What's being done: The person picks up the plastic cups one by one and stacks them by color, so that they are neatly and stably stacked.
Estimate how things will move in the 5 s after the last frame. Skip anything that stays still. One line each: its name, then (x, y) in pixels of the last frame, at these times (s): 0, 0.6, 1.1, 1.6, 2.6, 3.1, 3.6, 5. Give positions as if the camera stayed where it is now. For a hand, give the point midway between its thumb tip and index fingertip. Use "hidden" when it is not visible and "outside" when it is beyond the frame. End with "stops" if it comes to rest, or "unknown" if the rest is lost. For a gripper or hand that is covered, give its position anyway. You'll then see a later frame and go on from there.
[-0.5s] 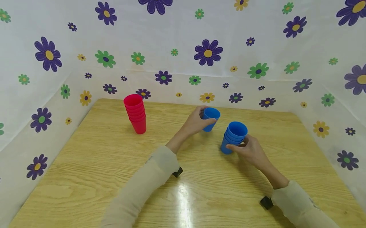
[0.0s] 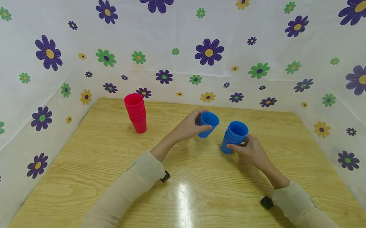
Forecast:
blue plastic cup: (208, 125) (210, 126) (222, 130) (237, 127) (244, 117) (244, 120) (239, 128) (236, 112)
stack of blue plastic cups: (233, 137) (234, 137) (235, 138) (231, 144) (233, 139) (233, 139) (233, 139) (231, 124)
left hand: (209, 119) (211, 118) (223, 121) (237, 117) (244, 110) (244, 114) (240, 118) (196, 114)
right hand: (231, 138) (231, 138) (231, 138) (231, 137) (232, 137) (231, 137) (231, 137) (228, 124)

